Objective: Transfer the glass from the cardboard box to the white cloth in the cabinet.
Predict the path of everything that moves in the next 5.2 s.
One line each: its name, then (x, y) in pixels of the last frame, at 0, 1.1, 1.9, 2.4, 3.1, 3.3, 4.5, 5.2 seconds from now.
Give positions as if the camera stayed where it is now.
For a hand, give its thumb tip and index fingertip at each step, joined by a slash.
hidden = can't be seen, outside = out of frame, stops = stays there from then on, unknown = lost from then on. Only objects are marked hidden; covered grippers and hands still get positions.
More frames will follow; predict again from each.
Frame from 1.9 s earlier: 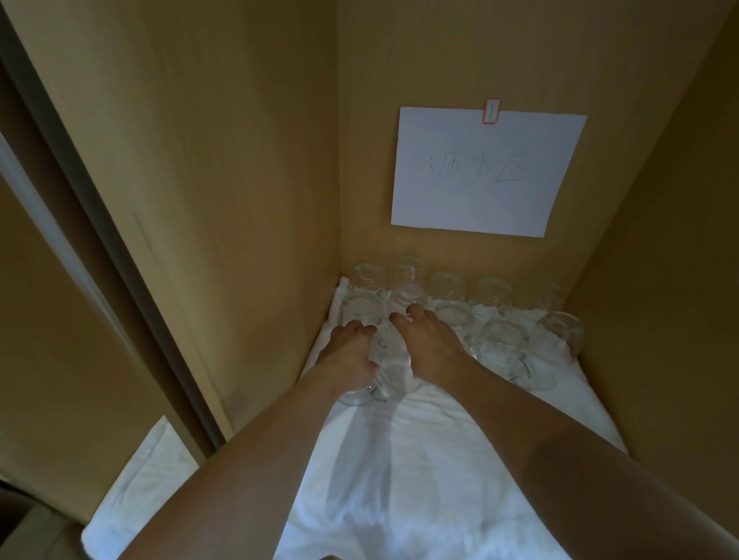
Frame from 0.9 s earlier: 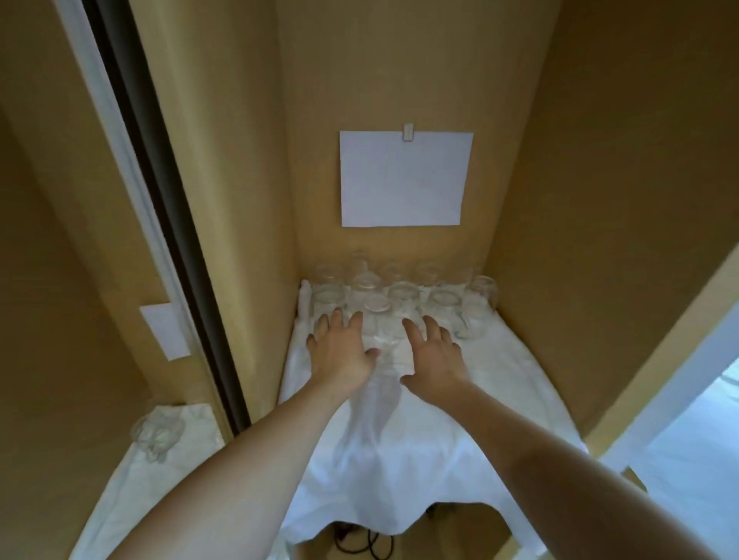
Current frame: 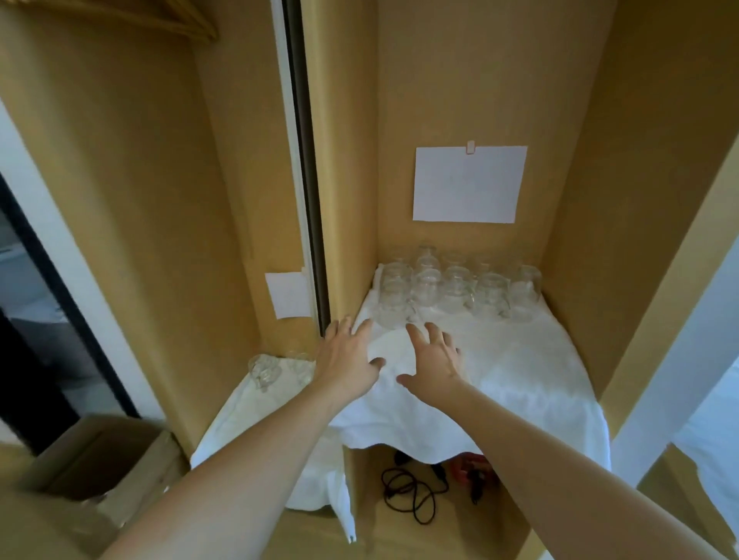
dimpled glass mug with handle: hidden hidden (259, 366) (259, 366) (259, 366) (259, 366) (250, 325) (197, 283)
tall clear glass tumbler: hidden hidden (307, 371) (307, 371) (307, 371) (307, 371) (286, 340) (230, 299)
left hand: (383, 354)/(367, 316) (204, 365)/(205, 335) (214, 354)/(212, 339) (248, 353)/(240, 347) (267, 375)/(252, 374) (266, 377)/(253, 383) (242, 336)/(244, 333) (179, 287)/(181, 289)
right hand: (398, 374)/(411, 323) (216, 393)/(239, 354) (224, 375)/(244, 348) (261, 367)/(282, 354) (290, 369)/(311, 356) (290, 370)/(313, 357) (264, 338)/(288, 327) (197, 284)/(230, 272)

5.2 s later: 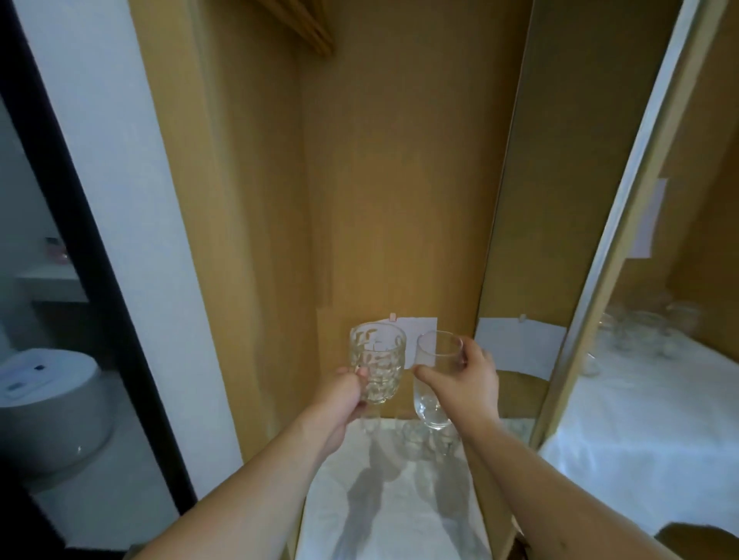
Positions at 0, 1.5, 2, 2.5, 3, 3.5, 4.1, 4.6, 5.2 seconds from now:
dimpled glass mug with handle: (378, 360) outside (685, 379) (671, 371) (669, 364) (658, 365) (671, 359) (651, 361) (636, 364)
tall clear glass tumbler: (436, 379) outside outside outside (702, 373) (697, 368) (703, 368) (708, 367) (710, 367)
left hand: (364, 369)/(369, 372) outside/(737, 433) (683, 381)/(671, 385) (668, 378)/(669, 378) (680, 385)/(678, 390) (666, 379)/(637, 359) (693, 381)/(658, 353) (662, 362)/(649, 337) (645, 364)/(640, 336)
right hand: (416, 367)/(448, 345) outside outside (736, 370)/outside (704, 396)/(711, 367) (701, 388)/(698, 378) (697, 384)/(705, 384) stops

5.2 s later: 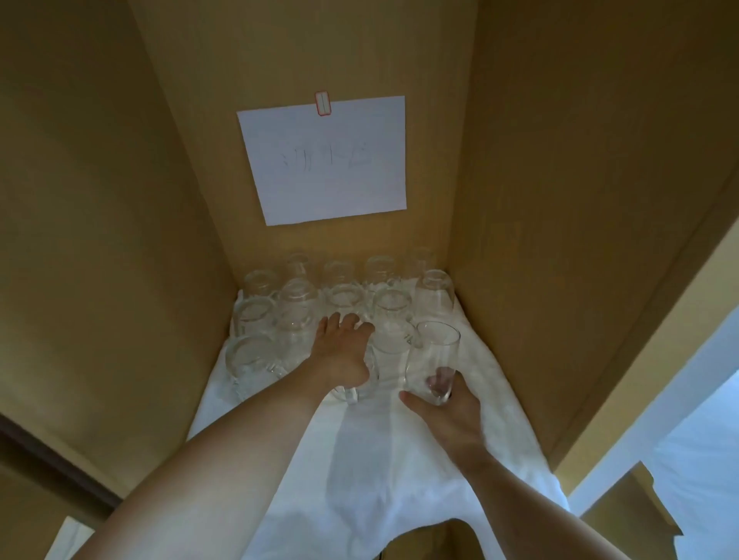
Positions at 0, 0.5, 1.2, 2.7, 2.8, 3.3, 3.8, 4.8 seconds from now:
tall clear glass tumbler: (432, 361) (426, 333) (389, 345) (399, 341) (399, 341) (399, 341) (399, 341) hidden
left hand: (350, 371)/(368, 325) (347, 373)/(367, 325) (362, 356)/(357, 306) (205, 482)/(174, 432) (164, 518)/(135, 461) outside outside outside
right hand: (400, 396)/(430, 384) (415, 375)/(451, 322) (399, 362)/(377, 305) (243, 489)/(229, 395) (204, 517)/(194, 414) outside outside outside/(61, 513)

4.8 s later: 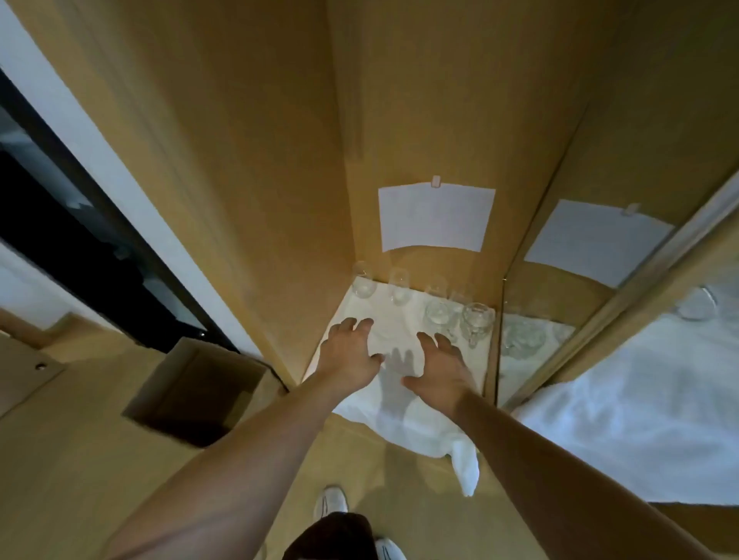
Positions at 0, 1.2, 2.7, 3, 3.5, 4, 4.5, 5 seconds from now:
tall clear glass tumbler: (364, 281) (364, 281) (365, 266) (366, 237) (373, 167) outside outside (218, 332)
tall clear glass tumbler: (400, 286) (400, 286) (413, 279) (419, 254) (444, 172) (486, 55) (503, 2) hidden
left hand: (382, 353)/(367, 318) (374, 282)/(360, 269) (375, 271)/(358, 253) (375, 245)/(357, 222) (388, 157)/(356, 120) outside unknown
right hand: (403, 375)/(421, 331) (388, 295)/(409, 286) (394, 280)/(420, 269) (397, 257)/(428, 243) (417, 162)/(463, 134) outside unknown

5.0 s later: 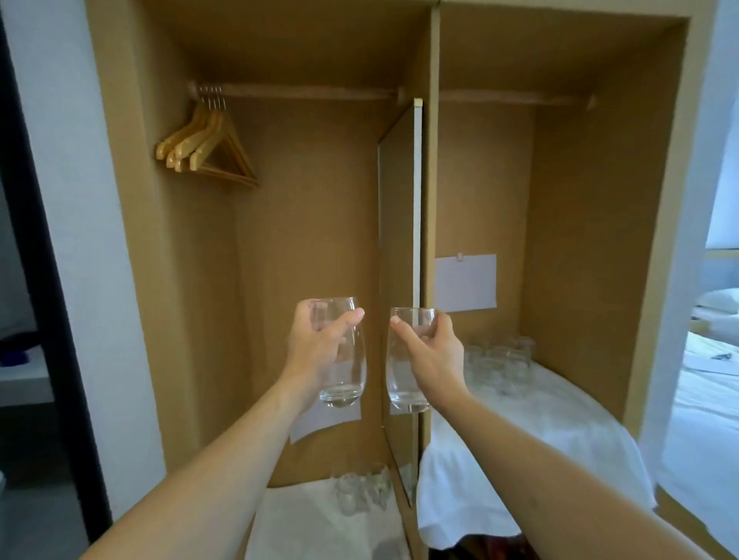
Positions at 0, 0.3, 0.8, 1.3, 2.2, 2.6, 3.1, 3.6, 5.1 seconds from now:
tall clear glass tumbler: (338, 352) (401, 368) (507, 371) (563, 369) (514, 377) (515, 387) stops
tall clear glass tumbler: (410, 359) (474, 378) (584, 377) (637, 371) (561, 377) (552, 385) (553, 390) (564, 369) (544, 370)
left hand: (362, 308)/(335, 303) (429, 324)/(398, 319) (540, 330)/(501, 325) (600, 331)/(555, 328) (539, 353)/(505, 348) (536, 378)/(507, 363) (539, 387)/(511, 372) stops
right hand: (396, 316)/(416, 326) (454, 331)/(474, 340) (572, 334)/(585, 351) (625, 329)/(632, 340) (547, 348)/(559, 353) (538, 371)/(553, 364) (539, 398)/(554, 383) (550, 379)/(578, 370) (546, 380)/(529, 344)

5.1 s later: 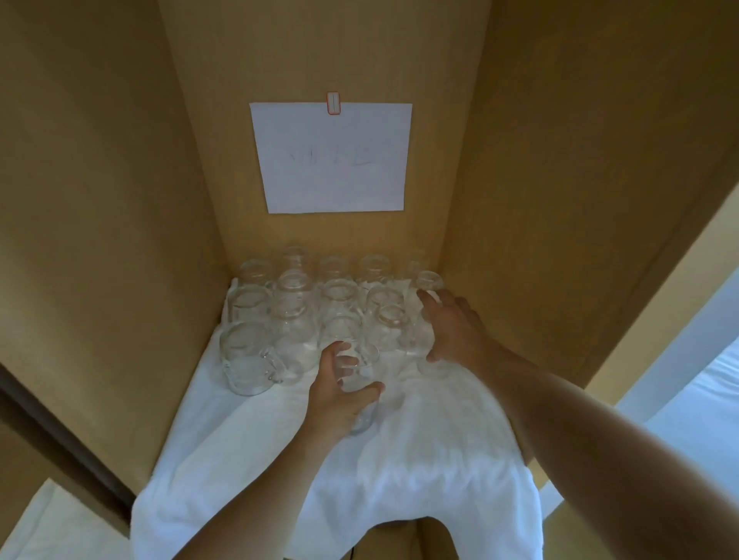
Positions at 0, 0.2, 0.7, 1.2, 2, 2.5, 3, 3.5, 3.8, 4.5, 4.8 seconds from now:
tall clear glass tumbler: (357, 387) (356, 390) (337, 391) (286, 411) (234, 401) stops
left hand: (384, 387)/(355, 347) (386, 393)/(352, 352) (345, 372)/(310, 351) (286, 446)/(256, 404) (253, 480)/(234, 438) (238, 494)/(230, 454) (209, 546)/(205, 485) outside outside outside outside
right hand: (428, 362)/(423, 291) (426, 352)/(444, 305) (386, 369)/(379, 396) (291, 406)/(309, 383) (207, 424)/(214, 351) (197, 425)/(218, 347) (212, 491)/(254, 393) outside outside outside outside

